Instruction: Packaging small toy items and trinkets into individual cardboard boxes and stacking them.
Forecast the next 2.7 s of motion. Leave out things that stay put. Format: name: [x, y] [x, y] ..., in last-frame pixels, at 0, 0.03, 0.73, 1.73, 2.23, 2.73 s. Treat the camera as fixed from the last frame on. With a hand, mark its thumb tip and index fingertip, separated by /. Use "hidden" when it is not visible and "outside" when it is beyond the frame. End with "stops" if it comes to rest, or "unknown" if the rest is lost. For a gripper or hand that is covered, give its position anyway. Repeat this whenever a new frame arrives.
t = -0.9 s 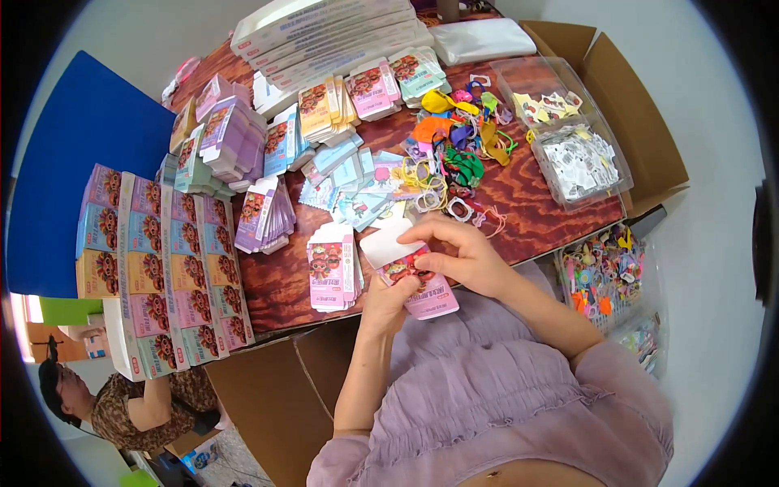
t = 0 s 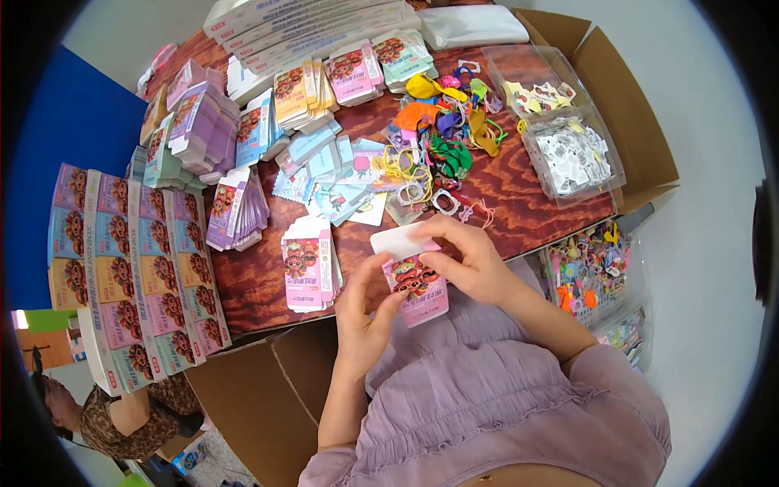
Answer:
pink printed cardboard box: [415, 281] [414, 282] [420, 298] [335, 281] [351, 269] [369, 269]
light blue card packet: [312, 142] [312, 142] [312, 142] [319, 138] [330, 168] [356, 164]
left hand: [402, 296]/[384, 258] [401, 295]/[380, 256] [406, 301]/[380, 250] [362, 297]/[319, 258] [380, 289]/[334, 256] [393, 285]/[345, 257]
right hand: [426, 258]/[414, 236] [426, 256]/[413, 233] [430, 268]/[422, 258] [305, 174]/[310, 163] [346, 159]/[338, 141] [375, 154]/[353, 124]

